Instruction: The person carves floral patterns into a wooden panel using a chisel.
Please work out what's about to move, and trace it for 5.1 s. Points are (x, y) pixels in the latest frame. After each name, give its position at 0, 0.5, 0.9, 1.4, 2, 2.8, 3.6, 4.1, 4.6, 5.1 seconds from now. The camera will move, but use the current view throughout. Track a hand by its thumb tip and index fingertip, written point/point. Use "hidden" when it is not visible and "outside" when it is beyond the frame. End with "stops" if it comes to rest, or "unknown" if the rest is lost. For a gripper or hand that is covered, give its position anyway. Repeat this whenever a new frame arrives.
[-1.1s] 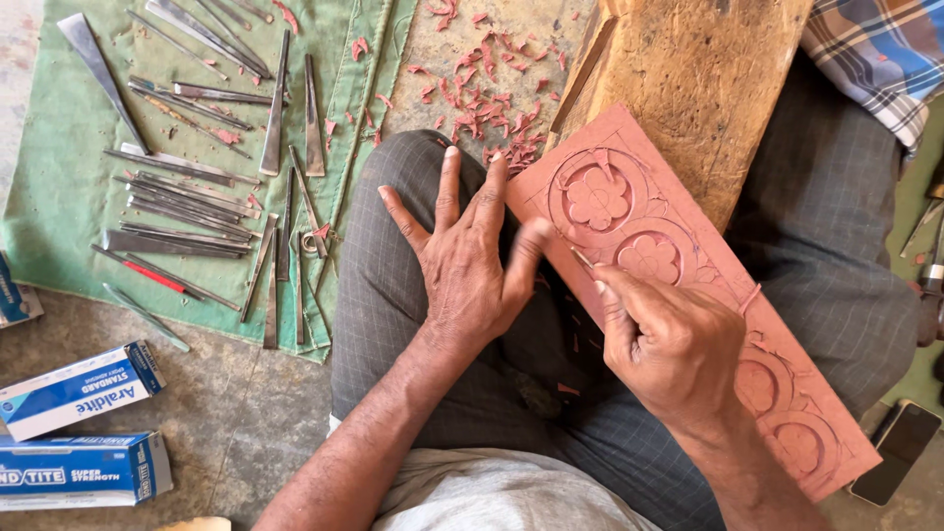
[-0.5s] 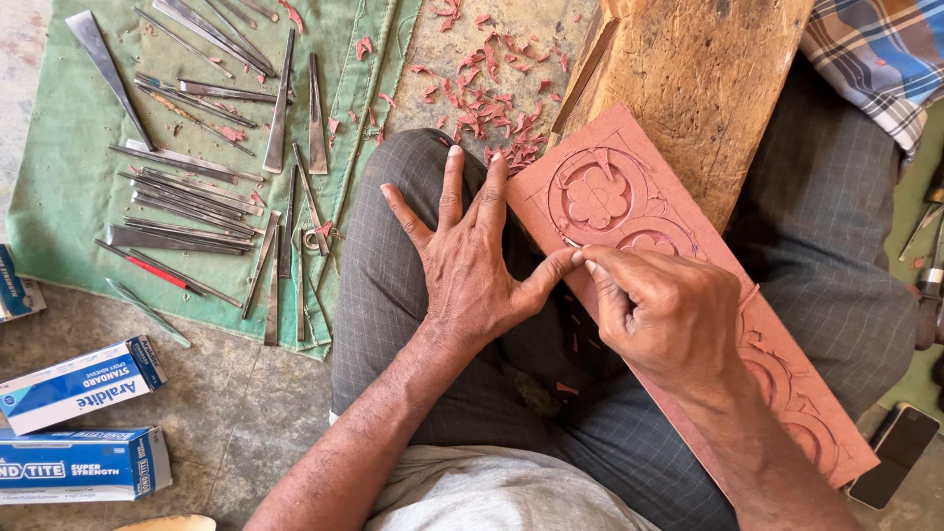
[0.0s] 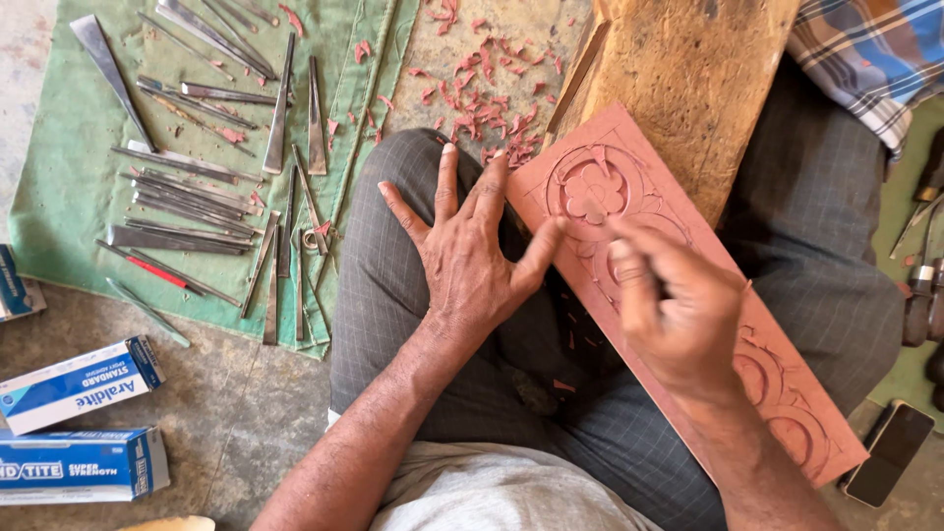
pink carved floral wooden panel: (687, 299) (688, 298) (683, 306) (690, 326) (737, 309) (733, 315) stops
thin metal carving chisel: (608, 226) (576, 246) (689, 261) (811, 265) (729, 269) (596, 275) (619, 265) (595, 269) (585, 255) (598, 266)
left hand: (564, 233)/(493, 155) (517, 215)/(498, 153) (556, 227)/(497, 159) (559, 229)/(519, 169) (597, 299)/(545, 199) (593, 285)/(541, 207) (586, 259)/(549, 208) (594, 281)/(550, 208) (579, 260)/(551, 202) (569, 231)/(555, 208)
right hand: (622, 243)/(617, 219) (591, 261)/(585, 247) (696, 272)/(699, 242) (825, 295)/(820, 278) (761, 285)/(751, 278) (610, 290)/(613, 282) (632, 286)/(635, 271) (606, 288)/(608, 277) (589, 267)/(591, 254) (607, 291)/(607, 275)

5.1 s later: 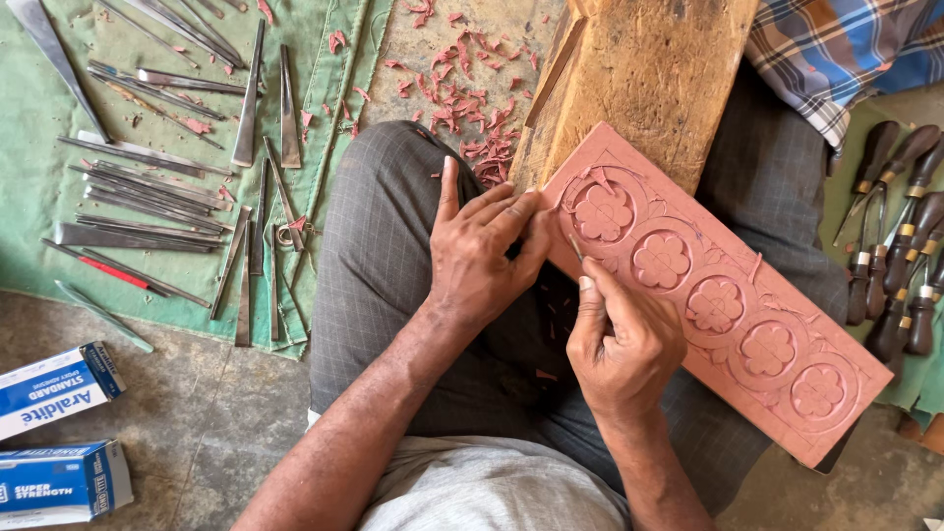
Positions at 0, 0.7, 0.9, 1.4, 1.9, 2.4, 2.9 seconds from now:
pink carved floral wooden panel: (708, 296) (711, 296) (705, 296) (714, 299) (714, 299) (729, 310) (733, 308)
thin metal carving chisel: (578, 252) (569, 248) (622, 227) (620, 231) (614, 233) (641, 247) (856, 256)
left hand: (549, 220)/(535, 197) (535, 245)/(533, 198) (569, 256)/(530, 191) (434, 69)/(429, 44) (560, 241)/(525, 180) (607, 197)/(598, 94) (643, 219)/(564, 97)
right hand: (587, 276)/(587, 261) (576, 263)/(577, 235) (632, 253)/(635, 223) (629, 257)/(627, 232) (625, 259)/(626, 236) (650, 274)/(649, 249) (860, 281)/(860, 257)

